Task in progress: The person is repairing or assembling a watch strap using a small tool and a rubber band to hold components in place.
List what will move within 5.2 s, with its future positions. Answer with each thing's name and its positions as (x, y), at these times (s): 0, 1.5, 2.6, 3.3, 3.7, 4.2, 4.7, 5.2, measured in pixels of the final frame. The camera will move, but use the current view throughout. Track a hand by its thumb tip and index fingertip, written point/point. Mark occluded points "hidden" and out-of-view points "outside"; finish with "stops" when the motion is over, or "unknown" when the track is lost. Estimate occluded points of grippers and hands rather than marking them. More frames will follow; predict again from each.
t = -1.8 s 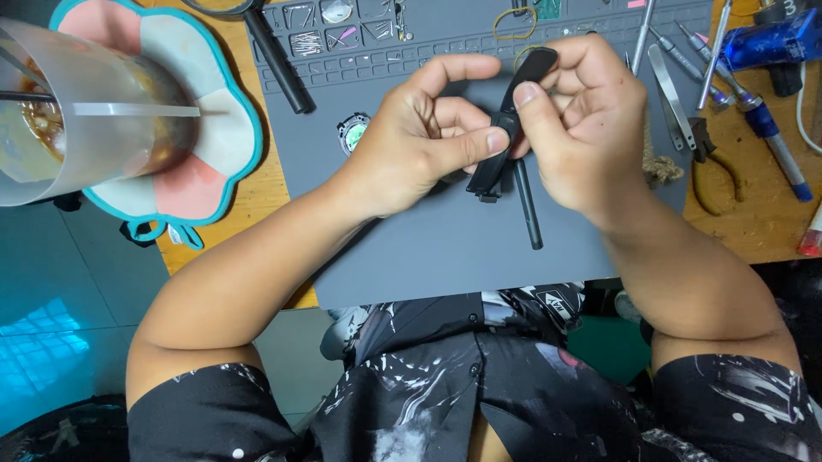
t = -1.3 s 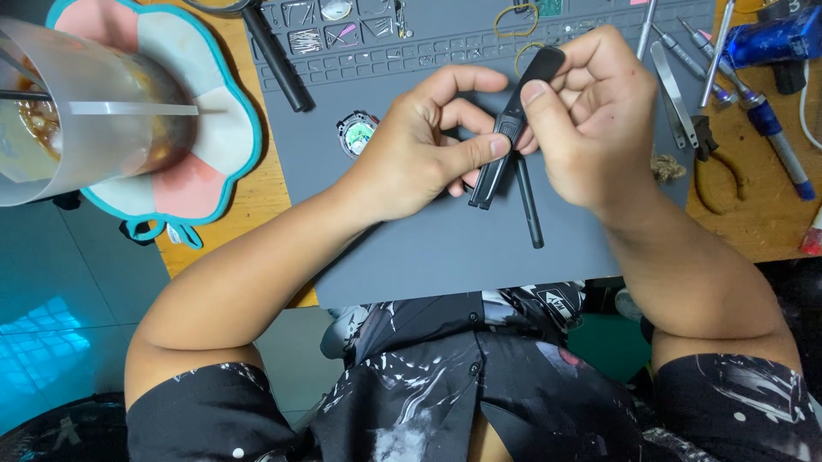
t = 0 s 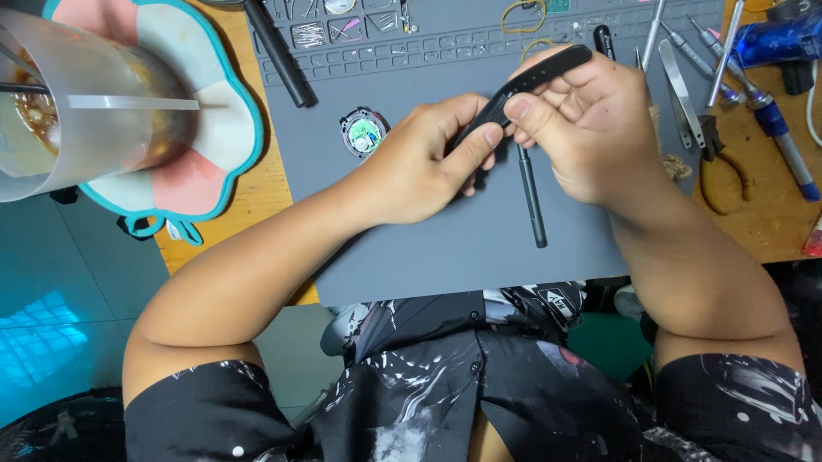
black watch with strap: (497, 110) (498, 119) (494, 109) (462, 68) (472, 81) (480, 90) (471, 80) (473, 80)
yellow rubber band: (523, 17) (523, 17) (523, 17) (523, 17) (523, 17) (523, 17) (523, 17) (537, 1)
black brush with pink bristles: (606, 51) (606, 51) (606, 51) (619, 84) hidden hidden hidden (768, 40)
slim silver screwdriver: (654, 33) (654, 33) (654, 33) (654, 33) (697, 33) hidden hidden hidden
left hand: (498, 130)/(497, 150) (495, 138)/(499, 158) (493, 127)/(499, 139) (461, 86)/(484, 95) (472, 99)/(493, 106) (480, 109)/(497, 116) (471, 95)/(491, 111) (473, 97)/(488, 118)
right hand: (507, 102)/(513, 92) (506, 115)/(507, 122) (558, 123)/(537, 61) (612, 111)/(625, 70) (698, 91)/(705, 62) (670, 73)/(709, 11) (724, 22)/(752, 7) (534, 8)/outside

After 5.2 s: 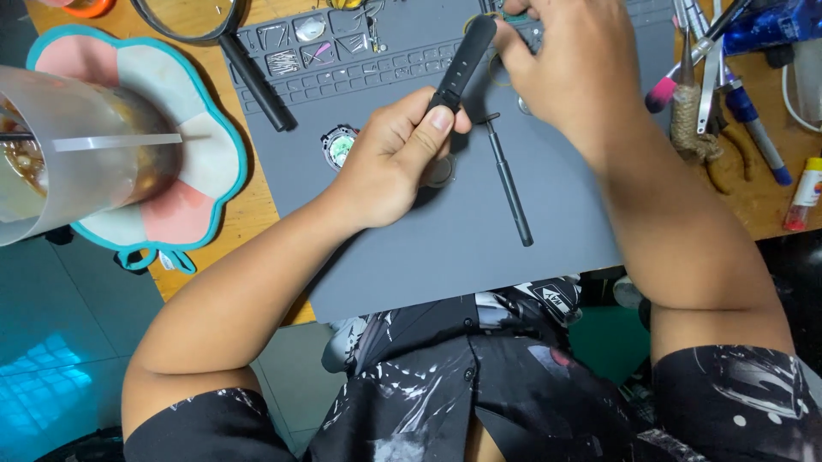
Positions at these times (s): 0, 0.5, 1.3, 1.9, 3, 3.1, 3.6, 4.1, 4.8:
black watch with strap: (446, 100) (453, 108) (446, 100) (446, 103) (447, 107) (445, 112) (463, 127) (454, 118) (458, 115)
yellow rubber band: (501, 21) (517, 62) (538, 102) (511, 58) (494, 126) (511, 117) (523, 131) (459, 123) (464, 119)
left hand: (447, 116)/(464, 134) (454, 122)/(469, 146) (446, 112)/(461, 134) (445, 119)/(463, 137) (445, 113)/(472, 138) (444, 127)/(474, 145) (460, 143)/(480, 158) (452, 128)/(448, 170) (455, 129)/(476, 149)
right hand: (499, 27)/(515, 17) (526, 33)/(537, 43) (517, 94)/(528, 98) (505, 65)/(522, 45) (524, 114)/(514, 140) (569, 94)/(555, 123) (596, 148)/(502, 57) (483, 142)/(470, 151) (492, 125)/(482, 129)

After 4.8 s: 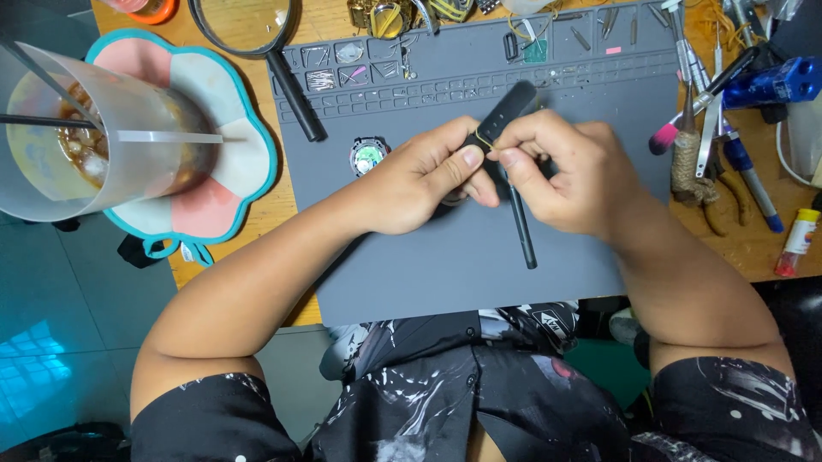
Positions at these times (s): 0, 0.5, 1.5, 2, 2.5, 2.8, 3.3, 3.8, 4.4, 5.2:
black watch with strap: (482, 139) (473, 131) (477, 130) (474, 126) (472, 130) (468, 122) (467, 125) (474, 139) (466, 128) (474, 158)
yellow rubber band: (487, 142) (481, 133) (486, 143) (479, 127) (474, 134) (475, 125) (471, 139) (490, 157) (477, 144) (483, 162)
left hand: (478, 150)/(496, 170) (475, 142)/(481, 179) (479, 142)/(478, 164) (471, 135)/(490, 161) (476, 140)/(489, 156) (471, 130)/(484, 151) (467, 136)/(486, 126) (474, 151)/(489, 151) (462, 134)/(474, 157) (477, 156)/(477, 180)
right hand: (512, 149)/(502, 152) (508, 145)/(502, 147) (506, 151)/(502, 169) (502, 133)/(493, 142) (488, 143)/(484, 144) (500, 138)/(487, 148) (501, 173)/(483, 166) (528, 170)/(526, 190) (495, 158)/(505, 182) (511, 153)/(527, 183)

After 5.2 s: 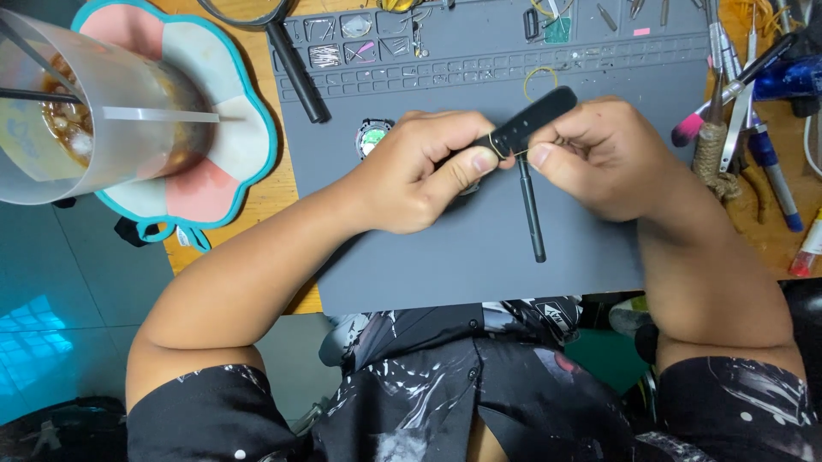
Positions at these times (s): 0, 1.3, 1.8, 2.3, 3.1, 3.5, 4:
black watch with strap: (493, 146) (488, 125) (503, 196) (490, 152) (491, 146) (497, 233) (489, 150)
yellow rubber band: (501, 150) (492, 128) (507, 197) (500, 161) (495, 146) (502, 230) (496, 163)
left hand: (498, 144)/(495, 170) (488, 133)/(492, 155) (501, 205)/(500, 213) (489, 165)/(478, 178) (486, 155)/(496, 177) (492, 244)/(487, 259) (496, 159)/(471, 183)
right hand: (531, 141)/(546, 174) (527, 157)/(512, 161) (528, 180)/(556, 188) (527, 175)/(506, 164) (527, 155)/(514, 160) (519, 199)/(574, 209) (514, 184)/(484, 162)

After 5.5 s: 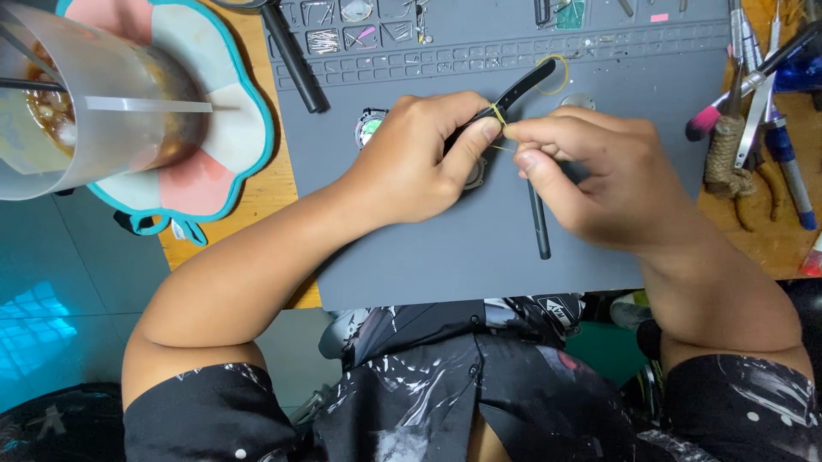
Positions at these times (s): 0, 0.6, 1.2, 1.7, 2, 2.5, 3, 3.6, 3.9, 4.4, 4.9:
black watch with strap: (493, 112) (501, 116) (481, 104) (498, 197) (495, 143) (496, 105) (494, 199) (491, 164) (486, 148) (499, 141) (491, 115)
yellow rubber band: (500, 119) (507, 123) (494, 115) (500, 198) (502, 151) (500, 107) (494, 197) (496, 166) (496, 150) (504, 141) (497, 118)
left hand: (493, 125)/(461, 151) (500, 126)/(493, 149) (480, 113)/(493, 135) (491, 207)/(458, 215) (489, 157)/(470, 172) (495, 115)/(492, 141) (483, 208)/(490, 239) (490, 178)/(440, 187) (497, 159)/(458, 180) (495, 158)/(463, 171) (487, 132)/(466, 140)
right hand: (532, 151)/(511, 136) (523, 164)/(518, 171) (549, 132)/(545, 150) (528, 170)/(536, 195) (532, 171)/(497, 159) (533, 141)/(511, 128) (526, 211)/(527, 214) (558, 175)/(547, 128) (542, 176)/(503, 153) (561, 155)/(510, 156) (541, 158)/(528, 165)

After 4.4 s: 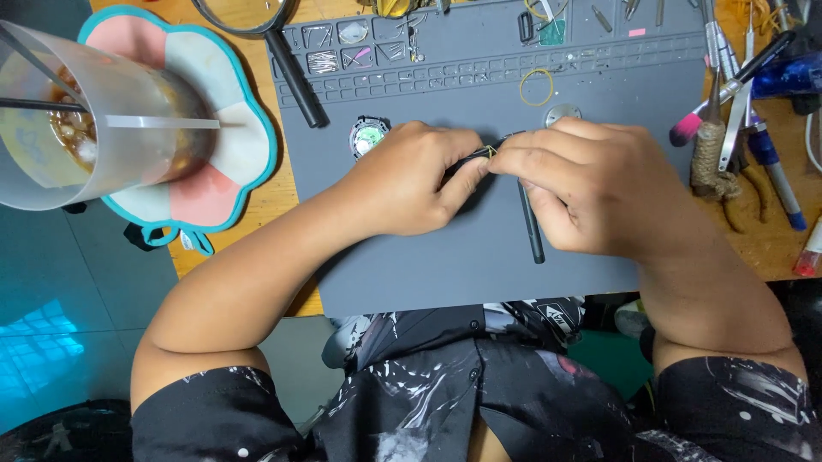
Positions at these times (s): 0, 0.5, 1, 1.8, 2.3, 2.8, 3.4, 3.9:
black watch with strap: (487, 151) (478, 128) (479, 133) (460, 97) (475, 131) (496, 203) (478, 127) (487, 141)
yellow rubber band: (491, 151) (483, 130) (482, 134) (464, 103) (479, 134) (499, 201) (482, 132) (490, 143)
left hand: (483, 167)/(454, 180) (475, 143)/(456, 151) (480, 143)/(476, 164) (456, 111)/(485, 122) (471, 141)/(490, 159) (492, 216)/(477, 232) (478, 138)/(456, 160) (484, 152)/(480, 177)
right hand: (544, 163)/(496, 165) (526, 166)/(514, 173) (511, 180)/(534, 177) (494, 199)/(508, 159) (536, 132)/(555, 112) (527, 170)/(536, 146) (534, 177)/(508, 196) (517, 170)/(524, 188)

